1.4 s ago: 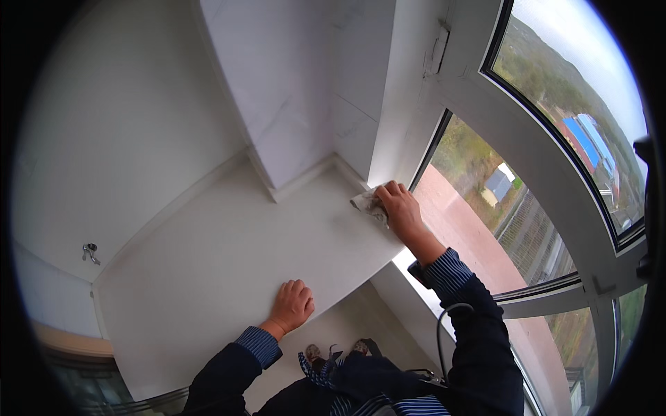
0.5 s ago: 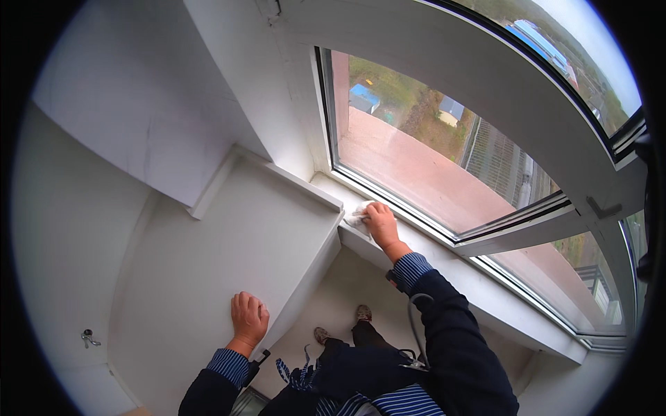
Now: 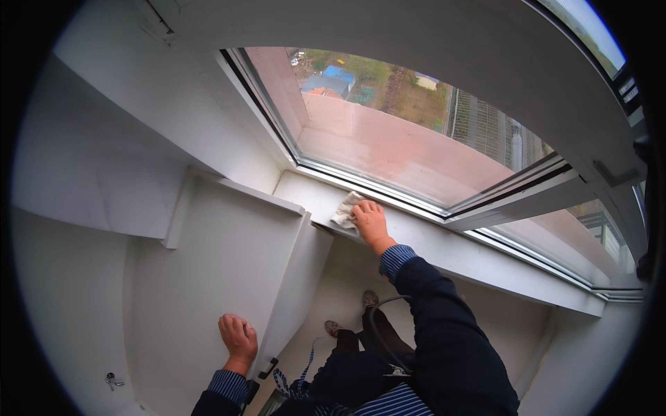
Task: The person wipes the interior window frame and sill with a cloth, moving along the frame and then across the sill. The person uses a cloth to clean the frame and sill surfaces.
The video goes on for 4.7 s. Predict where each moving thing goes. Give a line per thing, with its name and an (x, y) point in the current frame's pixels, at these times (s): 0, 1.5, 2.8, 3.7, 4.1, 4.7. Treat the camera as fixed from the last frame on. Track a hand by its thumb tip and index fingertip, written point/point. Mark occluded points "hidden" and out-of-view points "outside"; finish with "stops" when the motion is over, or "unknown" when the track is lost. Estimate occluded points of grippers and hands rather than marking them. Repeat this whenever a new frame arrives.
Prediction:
gray-white cleaning cloth: (349, 211) (425, 225) (454, 277) (513, 296) hidden (638, 219)
left hand: (249, 326)/(243, 327) (245, 325)/(240, 326) (369, 288)/(371, 274) (513, 272)/(502, 271) (542, 228)/(531, 218) (603, 101)/(616, 85)
right hand: (353, 221)/(354, 214) (433, 229)/(432, 217) (488, 267)/(455, 252) (533, 295)/(518, 277) unknown

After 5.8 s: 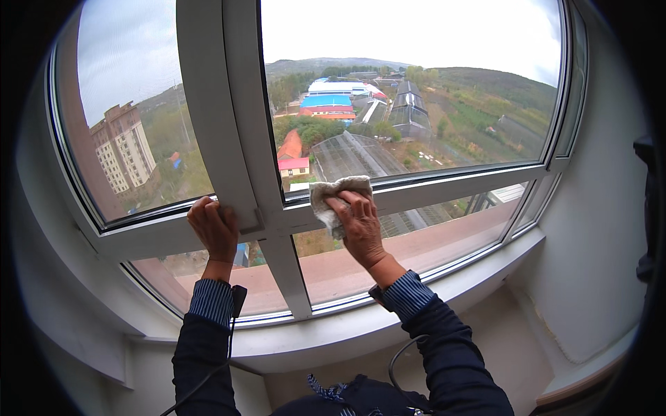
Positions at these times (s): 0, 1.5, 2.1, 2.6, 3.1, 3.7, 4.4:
gray-white cleaning cloth: (338, 200) (437, 181) (460, 176) (470, 174) (463, 177) (393, 193) (431, 183)
left hand: (230, 204)/(218, 206) (222, 205)/(217, 208) (215, 206)/(210, 209) (205, 208)/(199, 210) (199, 211)/(193, 212) (204, 216)/(198, 214) (197, 223)/(193, 220)
right hand: (342, 218)/(333, 199) (432, 186)/(435, 175) (448, 184)/(452, 174) (461, 181)/(465, 173) (457, 188)/(460, 176) (375, 228)/(388, 191) (431, 197)/(435, 186)

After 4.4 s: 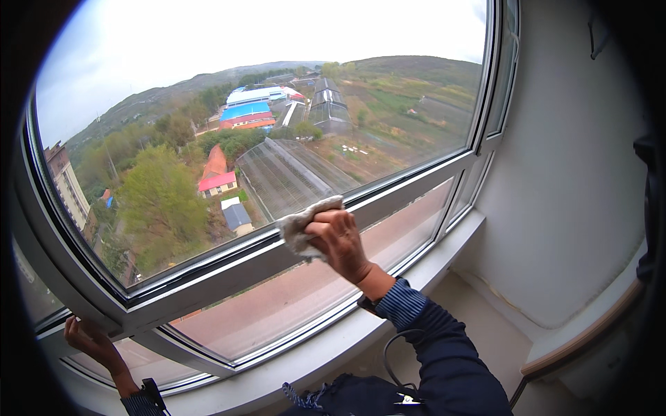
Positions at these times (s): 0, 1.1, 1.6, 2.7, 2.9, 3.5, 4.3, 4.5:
gray-white cleaning cloth: (308, 224) (307, 226) (342, 210) (377, 195) (367, 201) (382, 192) (318, 225) (308, 225)
left hand: (84, 322)/(81, 318) (272, 248)/(263, 254) (271, 247)/(263, 253) (266, 246)/(260, 255) (267, 246)/(260, 253) stops
right hand: (313, 240)/(311, 229) (309, 239)/(311, 227) (336, 219)/(341, 208) (368, 207)/(374, 198) (356, 211)/(362, 202) (368, 204)/(374, 192) (305, 241)/(307, 226) (306, 243)/(303, 233)

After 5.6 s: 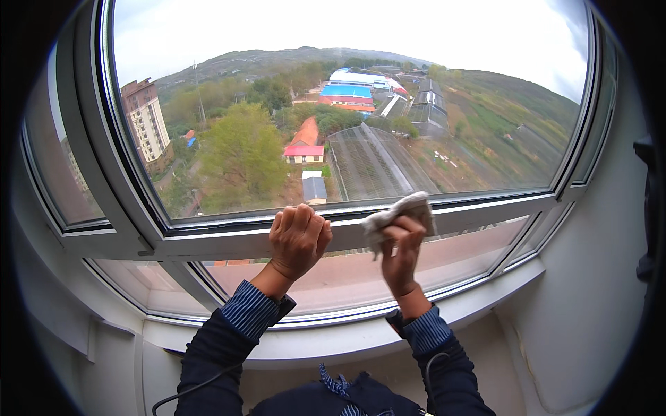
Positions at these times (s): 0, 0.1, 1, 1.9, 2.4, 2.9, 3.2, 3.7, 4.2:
gray-white cleaning cloth: (399, 218) (358, 221) (456, 208) (446, 209) (465, 207) (364, 216) (467, 204) (475, 205) (417, 211)
right hand: (384, 234)/(388, 228) (337, 248)/(338, 242) (436, 219)/(446, 217) (430, 217)/(439, 213) (448, 214)/(456, 212) (348, 237)/(350, 231) (453, 212)/(460, 209) (456, 213)/(464, 211) (399, 226)/(410, 222)

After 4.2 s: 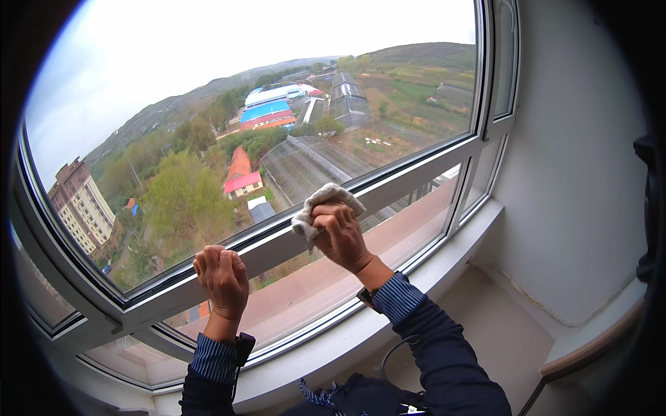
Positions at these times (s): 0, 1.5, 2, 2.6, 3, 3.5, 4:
gray-white cleaning cloth: (326, 209) (442, 153) (422, 164) (419, 167) (444, 153) (476, 137) (417, 167)
left hand: (237, 253)/(234, 260) (323, 214)/(322, 217) (330, 216)/(328, 216) (339, 212)/(336, 213) (351, 201)/(347, 201) (343, 201)/(338, 209) (343, 200)/(338, 209)
right hand: (315, 229)/(321, 222) (431, 161)/(437, 156) (415, 178)/(421, 170) (410, 182)/(417, 174) (437, 162)/(443, 156) (468, 145)/(472, 143) (420, 179)/(426, 170)

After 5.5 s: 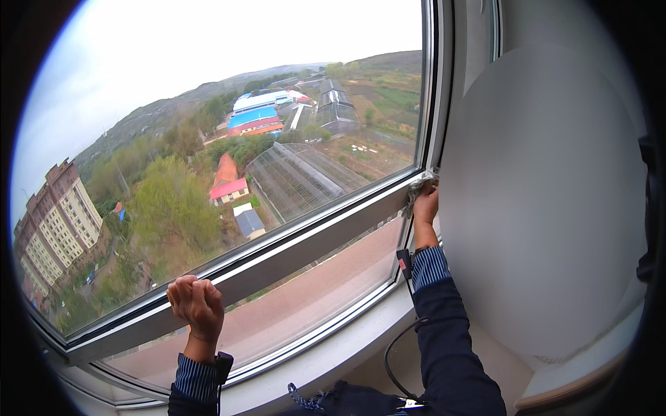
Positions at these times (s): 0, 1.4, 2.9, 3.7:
gray-white cleaning cloth: (424, 185) (366, 221) (208, 298) (165, 317)
left hand: (208, 282)/(206, 289) (204, 284)/(202, 290) (226, 328)/(213, 316) (169, 315)/(161, 315)
right hand: (423, 179)/(426, 182) (367, 221)/(375, 218) (224, 307)/(220, 293) (263, 262)/(252, 258)

